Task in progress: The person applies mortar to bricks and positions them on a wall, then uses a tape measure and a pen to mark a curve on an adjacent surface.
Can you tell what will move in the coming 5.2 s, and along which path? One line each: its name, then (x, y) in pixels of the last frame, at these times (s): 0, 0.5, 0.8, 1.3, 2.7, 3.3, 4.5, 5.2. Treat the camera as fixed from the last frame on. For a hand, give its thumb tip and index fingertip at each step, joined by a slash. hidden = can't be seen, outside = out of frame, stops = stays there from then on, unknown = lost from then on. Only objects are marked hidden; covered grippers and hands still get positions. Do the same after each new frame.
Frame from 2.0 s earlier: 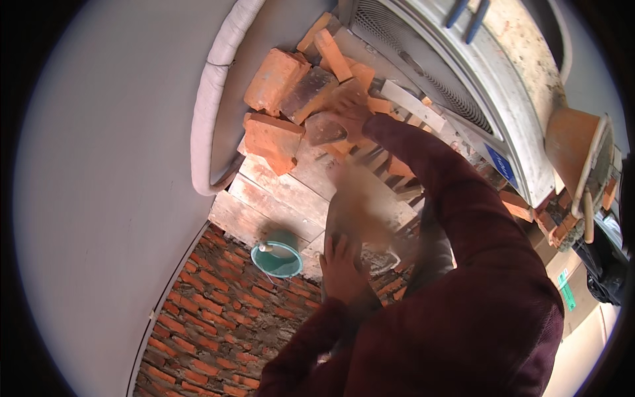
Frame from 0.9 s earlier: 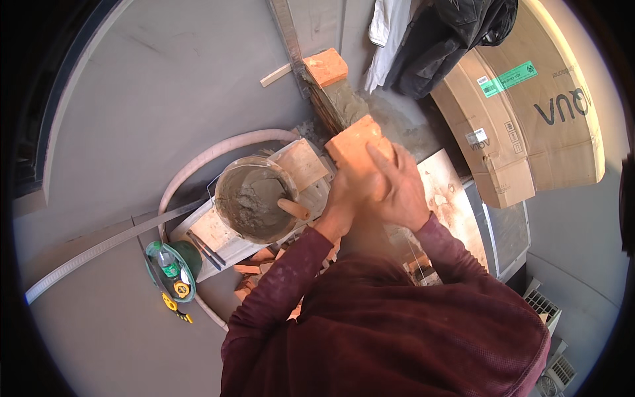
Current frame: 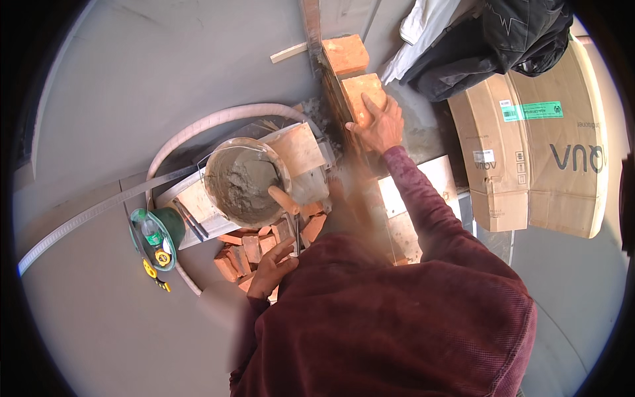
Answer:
large orange clay brick: (365, 99) (365, 101) (362, 111) (368, 109) (362, 105) (362, 111) (366, 123) (370, 112)
steel trowel with wooden handle: (267, 186) (267, 186) (267, 186) (265, 175) (369, 77) (367, 80) (379, 89) (313, 94)
left hand: (298, 261)/(292, 240) (310, 234)/(306, 213) (349, 181)/(349, 171) (294, 265)/(299, 262) (366, 113)/(354, 118) (366, 116)/(350, 116) (363, 119)/(342, 116) (287, 278)/(290, 275)
right hand: (351, 126)/(366, 96) (351, 131)/(364, 98) (364, 106)/(367, 86) (276, 203)/(275, 187) (379, 136)/(384, 110) (379, 132)/(383, 108) (386, 135)/(392, 114) (316, 133)/(319, 129)

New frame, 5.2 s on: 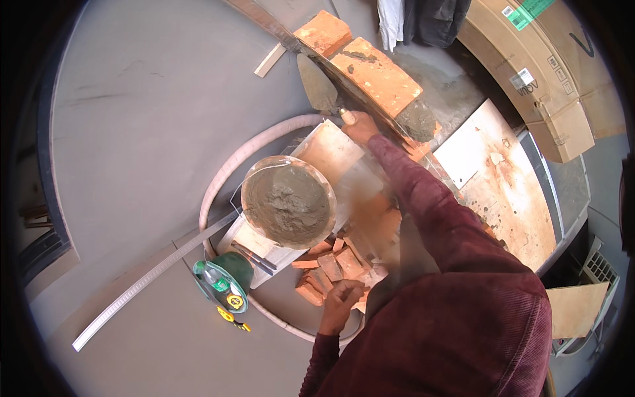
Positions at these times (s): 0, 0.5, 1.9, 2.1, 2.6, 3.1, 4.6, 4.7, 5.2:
steel trowel with wooden handle: (321, 91) (323, 85) (327, 170) (401, 66) (369, 52) (390, 77) (296, 193) (301, 192) (300, 213)
left hand: (360, 290)/(363, 286) (358, 292)/(363, 292) (332, 296)/(330, 288) (205, 221)/(186, 199) (132, 132)/(107, 94) (133, 125)/(110, 94) (374, 316)/(369, 311) (373, 317)/(368, 312) (341, 322)/(338, 315)
right hand: (344, 127)/(346, 123) (345, 121)/(348, 115) (395, 194)/(374, 176) (448, 139)/(448, 116) (389, 74)/(390, 71) (417, 102)/(413, 101) (319, 191)/(316, 187) (324, 195)/(323, 191) (324, 214)/(334, 216)

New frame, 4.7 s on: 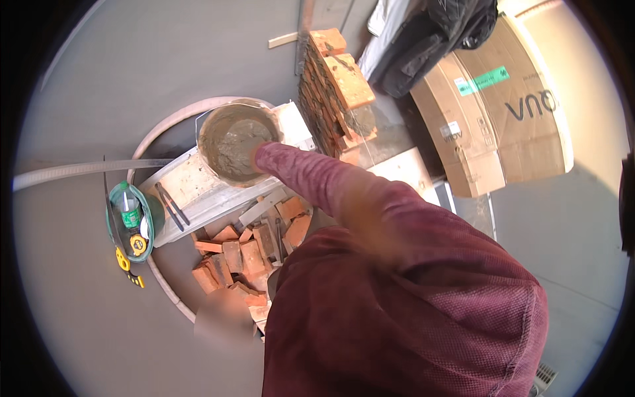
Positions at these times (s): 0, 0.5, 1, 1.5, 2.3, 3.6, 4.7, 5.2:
steel trowel with wooden handle: (244, 151) (247, 155) (312, 98) (353, 36) (352, 20) (345, 25) (398, 59) (382, 166)
left hand: (272, 306)/(266, 302) (239, 302)/(236, 297) (260, 304)/(254, 302) (263, 292)/(256, 290) (242, 292)/(234, 289) (242, 308)/(237, 302) (241, 304)/(237, 300) (219, 280)/(215, 276)
right hand: (263, 161)/(262, 158) (268, 161)/(273, 169) (347, 112)/(345, 125) (363, 62)/(367, 63) (390, 37)/(379, 28) (384, 45)/(373, 35) (421, 90)/(424, 84) (405, 175)/(408, 177)

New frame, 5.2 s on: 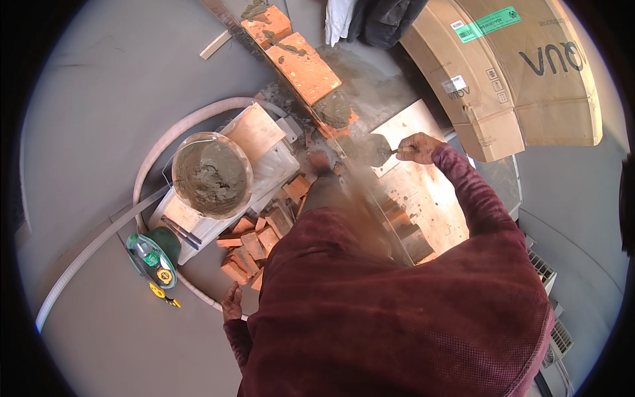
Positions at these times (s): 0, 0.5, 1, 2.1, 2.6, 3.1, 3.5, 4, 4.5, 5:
steel trowel with wooden handle: (370, 150) (365, 137) (363, 124) (368, 117) (267, 131) (293, 137) (313, 42) (228, 151) (221, 176) (224, 166)
right hand: (398, 158)/(402, 156) (393, 139)/(400, 138) (394, 128)/(398, 124) (407, 132)/(408, 124) (332, 155)/(313, 138) (324, 186)/(325, 169) (346, 95)/(347, 76) (280, 159)/(269, 144) (251, 166)/(252, 160) (254, 158)/(251, 155)

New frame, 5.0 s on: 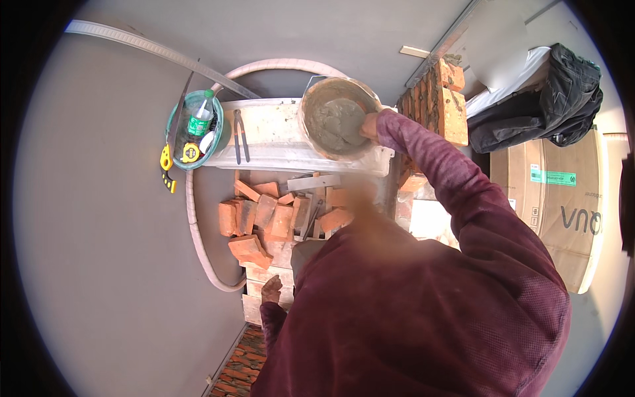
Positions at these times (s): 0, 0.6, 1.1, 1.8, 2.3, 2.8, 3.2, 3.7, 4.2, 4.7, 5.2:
steel trowel with wooden handle: (349, 125) (344, 138) (443, 129) (466, 122) (479, 97) (475, 111) (475, 100) (467, 110) (462, 128) (464, 115) (463, 109)
left hand: (277, 282)/(276, 274) (277, 271)/(277, 262) (267, 255)/(267, 249) (267, 243)/(270, 239) (275, 222)/(275, 219) (273, 231)/(275, 225) (275, 229)/(275, 225) (268, 242)/(266, 237) (276, 228)/(272, 222) (273, 220)/(271, 215) (275, 228)/(272, 223)
right hand: (378, 141)/(374, 137) (358, 151)/(359, 156) (450, 164)/(446, 164) (470, 143)/(464, 154) (482, 136)/(485, 126) (490, 142)/(490, 130) (495, 132)/(493, 119) (488, 132)/(489, 129) (483, 148)/(482, 145) (481, 130)/(479, 134) (480, 124)/(479, 128)

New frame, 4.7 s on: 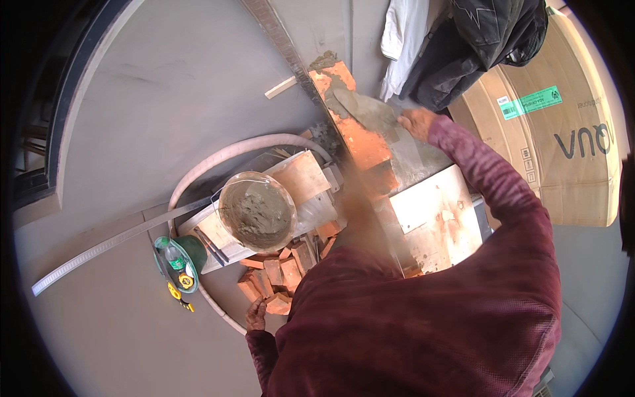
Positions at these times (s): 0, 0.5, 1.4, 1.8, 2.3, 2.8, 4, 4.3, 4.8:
steel trowel with wooden handle: (372, 112) (366, 106) (369, 125) (361, 102) (382, 116) (400, 160) (433, 362) (419, 377) (420, 360)
left hand: (264, 303)/(262, 297) (268, 307)/(267, 301) (290, 312)/(290, 308) (256, 302)/(256, 297) (249, 303)/(248, 296) (227, 273)/(227, 265) (231, 267)/(235, 259) (238, 274)/(239, 262) (265, 269)/(264, 258)
right hand: (399, 119)/(403, 119) (394, 113)/(399, 112) (410, 132)/(406, 119) (390, 120)/(396, 120) (392, 129)/(396, 135) (421, 160)/(416, 179) (424, 360)/(418, 359) (413, 376)/(411, 373) (414, 369)/(410, 365)

